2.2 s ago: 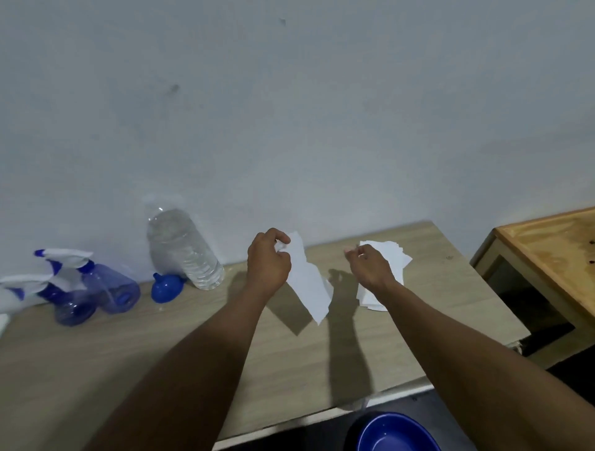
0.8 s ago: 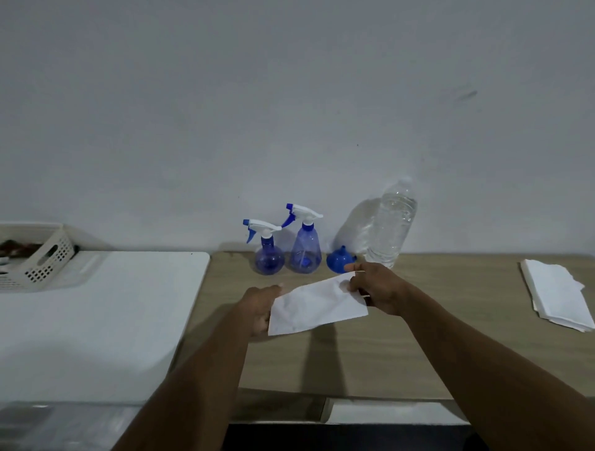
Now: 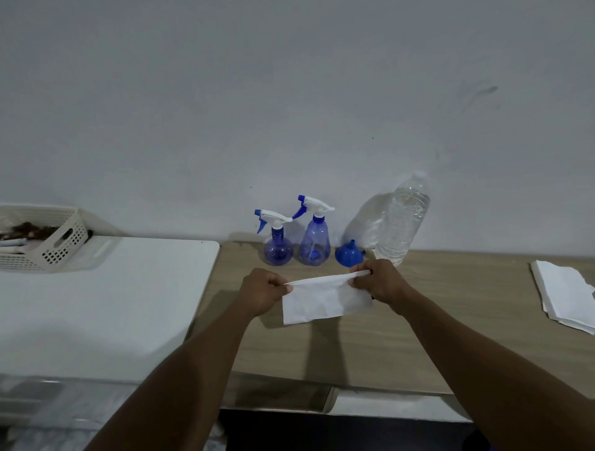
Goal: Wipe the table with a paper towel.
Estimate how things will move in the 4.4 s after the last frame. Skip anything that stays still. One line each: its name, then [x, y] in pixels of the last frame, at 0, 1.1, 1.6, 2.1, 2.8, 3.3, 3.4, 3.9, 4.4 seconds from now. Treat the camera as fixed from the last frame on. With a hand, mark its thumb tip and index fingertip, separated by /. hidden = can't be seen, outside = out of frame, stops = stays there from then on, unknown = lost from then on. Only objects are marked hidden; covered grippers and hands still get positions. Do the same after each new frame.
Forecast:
white paper towel sheet: [324, 298] [282, 291] [268, 287] [270, 285] [285, 279] [335, 285] [345, 286] [398, 310] [290, 294]
left hand: [291, 289]/[289, 288] [247, 288]/[246, 292] [227, 303]/[230, 285] [225, 313]/[224, 296] [245, 307]/[246, 288] [275, 304]/[271, 287] [285, 305]/[282, 288] [291, 319]/[286, 300] [214, 310]/[210, 295]
right hand: [350, 280]/[350, 276] [311, 278]/[307, 279] [278, 322]/[281, 306] [252, 301]/[254, 283] [278, 296]/[277, 280] [325, 290]/[325, 277] [333, 296]/[335, 277] [364, 308]/[395, 307] [256, 300]/[288, 287]

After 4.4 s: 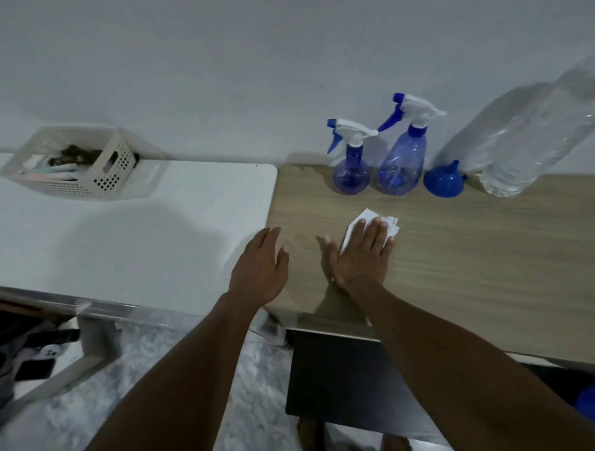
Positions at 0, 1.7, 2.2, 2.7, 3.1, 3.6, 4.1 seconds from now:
white paper towel sheet: [370, 231] outside [544, 304] [355, 222] [287, 255] [392, 292] [592, 308]
left hand: [285, 249]/[276, 230] [508, 292]/[512, 297] [395, 270]/[396, 273] [248, 269]/[257, 273] [240, 268]/[248, 278] [341, 291]/[347, 296] [506, 327]/[503, 330]
right hand: [329, 237]/[366, 221] [578, 301]/outside [479, 277]/[530, 296] [310, 228]/[349, 217] [271, 294]/[275, 265] [388, 336]/[381, 294] outside/[579, 315]

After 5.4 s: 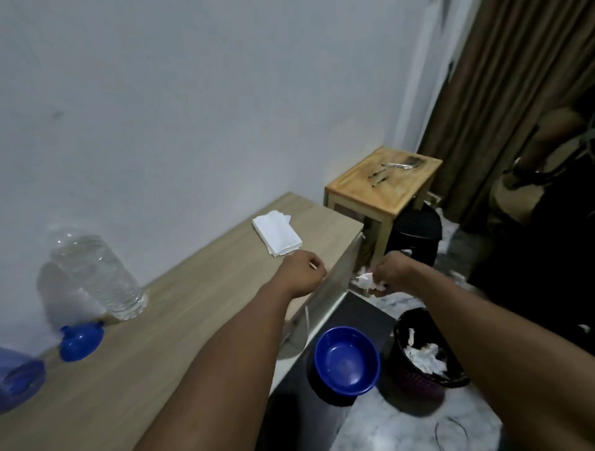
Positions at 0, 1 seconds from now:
white paper towel sheet: [367, 281] [454, 311]
left hand: [327, 267]/[324, 271] [433, 286]/[432, 286]
right hand: [381, 284]/[374, 286] [468, 304]/[466, 307]

